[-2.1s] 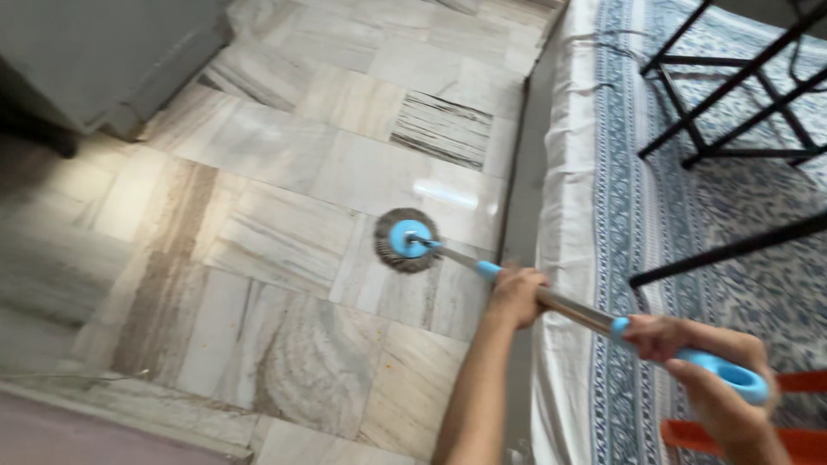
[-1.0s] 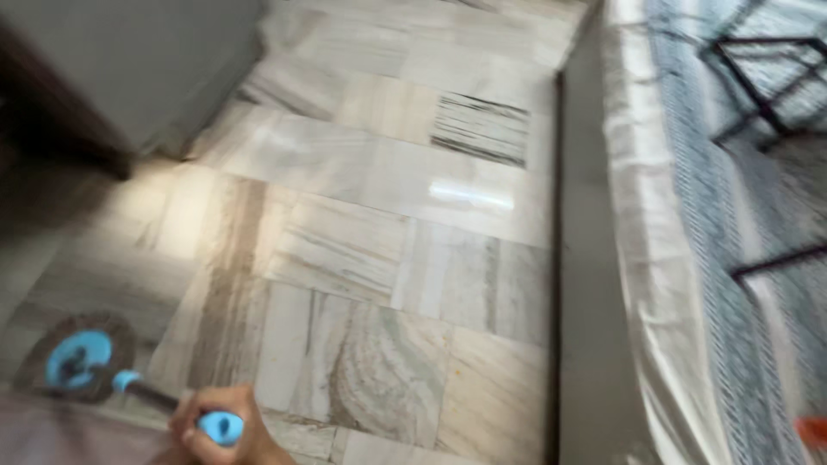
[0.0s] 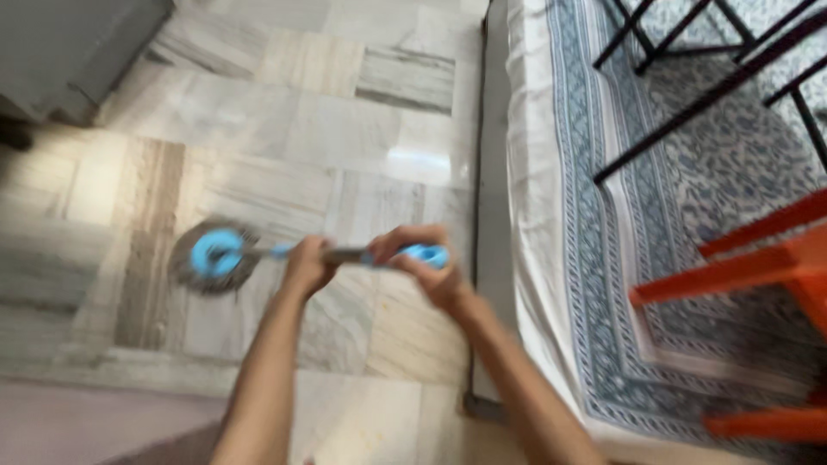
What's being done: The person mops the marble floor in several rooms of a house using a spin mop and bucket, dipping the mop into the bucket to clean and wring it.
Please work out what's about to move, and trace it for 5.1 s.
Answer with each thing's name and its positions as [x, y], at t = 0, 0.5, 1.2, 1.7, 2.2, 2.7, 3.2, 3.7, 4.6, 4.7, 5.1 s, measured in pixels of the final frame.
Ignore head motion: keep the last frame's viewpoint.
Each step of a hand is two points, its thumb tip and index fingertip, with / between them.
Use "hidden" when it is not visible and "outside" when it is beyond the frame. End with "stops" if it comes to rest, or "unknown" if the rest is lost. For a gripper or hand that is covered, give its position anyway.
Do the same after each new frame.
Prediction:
blue spin mop with steel handle: [291, 252] [517, 237] [250, 301] [76, 328] [400, 245] [538, 298] [373, 410] [194, 385] [531, 337] [530, 318] [581, 364]
left hand: [337, 257]/[329, 259] [576, 269]/[558, 252] [333, 292]/[322, 298] [157, 342]/[145, 309] [427, 273]/[436, 260] [577, 341]/[558, 326] [457, 419]/[437, 413] [251, 380]/[251, 362] [529, 388]/[531, 362] [524, 382]/[534, 348] [576, 373]/[588, 329]
right hand: [398, 263]/[386, 262] [711, 266]/[684, 268] [416, 280]/[405, 286] [154, 341]/[156, 344] [504, 334]/[500, 337] [634, 426]/[628, 422] outside outside [566, 460]/[558, 460] [552, 412]/[551, 410] [685, 426]/[679, 436]

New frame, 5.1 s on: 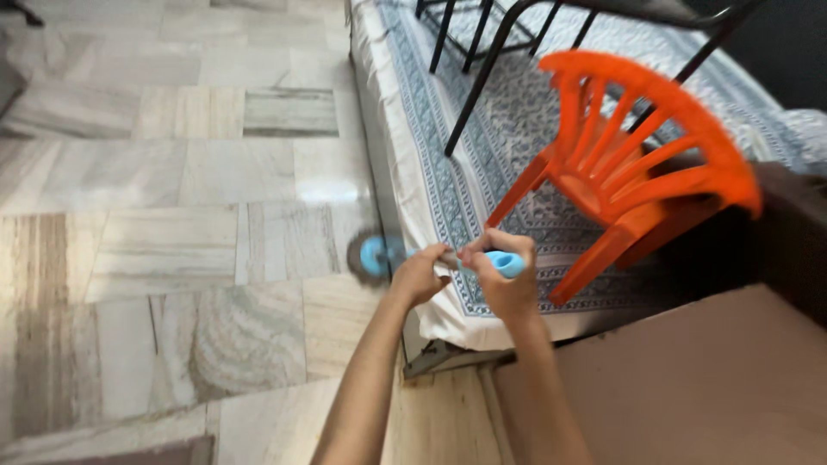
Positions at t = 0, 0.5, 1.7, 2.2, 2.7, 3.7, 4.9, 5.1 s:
blue spin mop with steel handle: [433, 258] [427, 323] [268, 395] [500, 368] outside outside outside outside
left hand: [448, 280]/[449, 246] [442, 327]/[434, 325] [281, 379]/[276, 376] [497, 358]/[487, 343] [348, 456]/[329, 452] outside outside outside
right hand: [474, 253]/[472, 260] [488, 280]/[489, 288] [321, 416]/[325, 416] [610, 364]/[606, 372] outside outside outside outside

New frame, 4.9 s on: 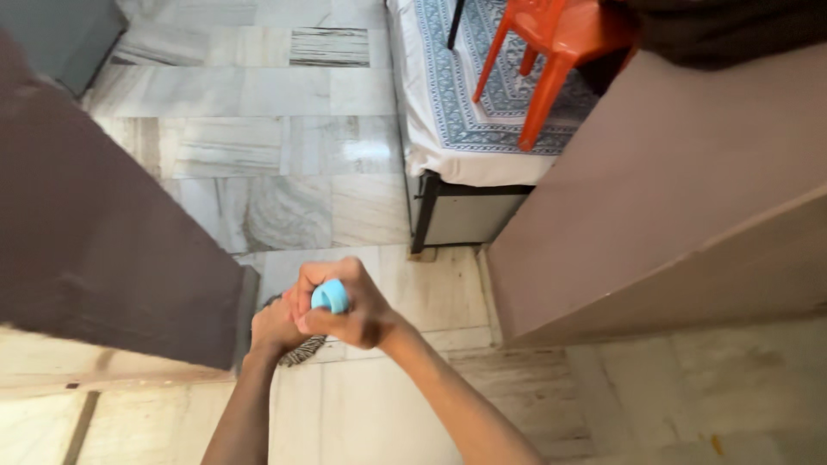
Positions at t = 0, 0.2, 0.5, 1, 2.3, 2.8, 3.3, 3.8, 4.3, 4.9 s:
blue spin mop with steel handle: [304, 320] [274, 330] [300, 345] [530, 301] [318, 358] [256, 374] [503, 349] [627, 347] outside hidden
left hand: [327, 315]/[309, 288] [302, 327]/[291, 316] [330, 333]/[323, 329] [523, 305]/[510, 305] [337, 351]/[323, 349] [293, 351]/[277, 325] [523, 330]/[503, 299] [600, 347]/[581, 331] outside outside
right hand: [306, 319]/[310, 315] [254, 337]/[268, 335] [320, 341]/[324, 347] [591, 277]/[597, 287] [293, 342]/[293, 339] [189, 384]/[212, 384] [518, 343]/[528, 342] [786, 287]/[784, 308] outside unknown

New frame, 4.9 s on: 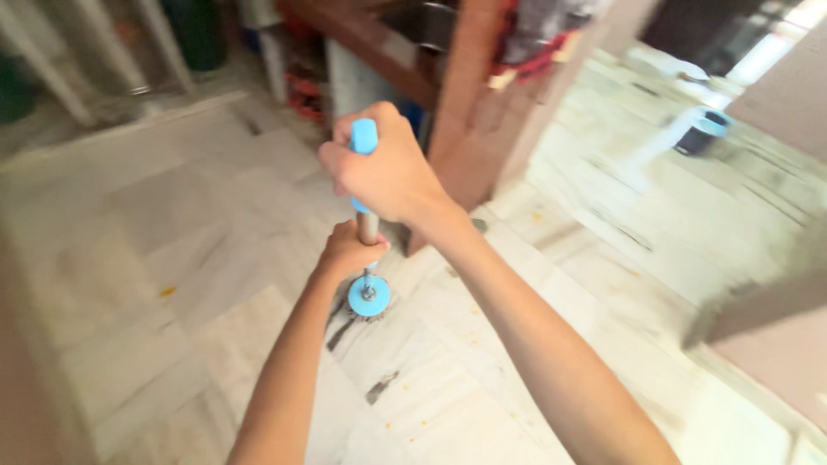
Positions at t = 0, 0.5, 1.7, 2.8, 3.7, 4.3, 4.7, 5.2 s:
blue spin mop with steel handle: [370, 243] [620, 232] [759, 112] [803, 32] [814, 17] [806, 30] [815, 16] [816, 7]
left hand: [387, 245]/[376, 242] [605, 242]/[588, 240] [752, 122]/[726, 123] [795, 48]/[788, 42] [799, 36]/[793, 40] [787, 60]/[781, 59] [810, 37]/[804, 38] [814, 26]/[808, 26]
right hand: [332, 153]/[354, 175] [667, 167]/[671, 182] [810, 59]/[809, 66] outside outside outside outside outside

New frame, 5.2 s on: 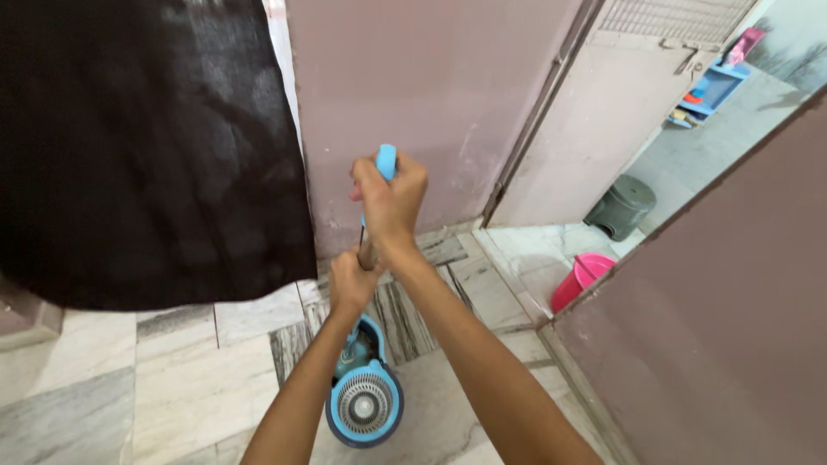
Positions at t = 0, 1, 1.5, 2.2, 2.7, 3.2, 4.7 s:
blue spin mop with steel handle: [366, 265] [355, 245] [344, 268] [364, 285] [354, 298] [338, 301] [409, 268]
left hand: [387, 261]/[373, 256] [378, 237]/[374, 241] [364, 258]/[362, 251] [385, 286]/[381, 275] [362, 300]/[366, 294] [332, 300]/[340, 297] [430, 244]/[414, 250]
right hand: [366, 158]/[366, 171] [351, 194]/[349, 197] [336, 228]/[334, 230] [364, 261]/[364, 258] [349, 273]/[349, 271] [318, 275]/[322, 273] outside

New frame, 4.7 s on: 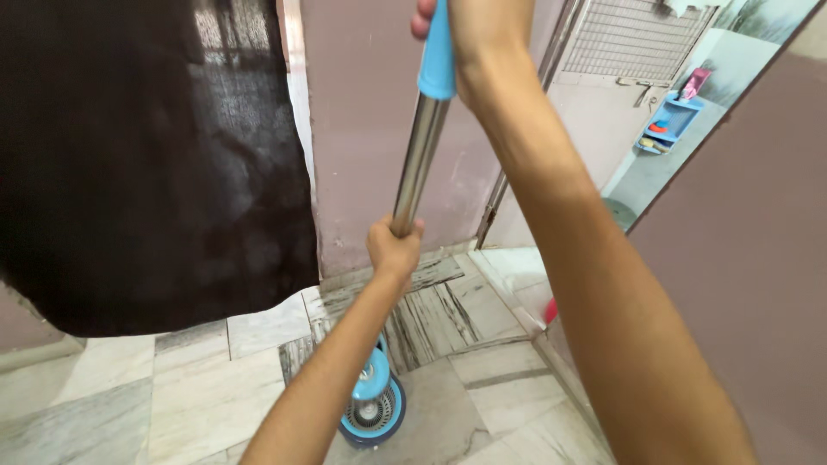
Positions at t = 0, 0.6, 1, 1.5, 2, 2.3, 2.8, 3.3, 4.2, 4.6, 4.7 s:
blue spin mop with steel handle: [404, 222] [405, 290] [396, 270] [390, 257] [388, 295] [399, 260] [391, 290] [392, 321] [393, 332] [395, 326] [400, 319]
left hand: [422, 222]/[410, 229] [437, 253]/[429, 238] [435, 185]/[429, 184] [414, 193]/[407, 187] [416, 265]/[409, 254] [431, 185]/[423, 171] [427, 239]/[406, 211] [414, 288]/[404, 270] [412, 311]/[411, 303] stops
right hand: outside [415, 138]/[425, 159] [385, 109]/[399, 142] [383, 143]/[392, 164] [383, 238]/[389, 252] [404, 126]/[413, 148] [402, 185]/[407, 197] [393, 253]/[398, 266] [388, 275]/[393, 287] [393, 276]/[398, 290] [396, 274]/[401, 288]

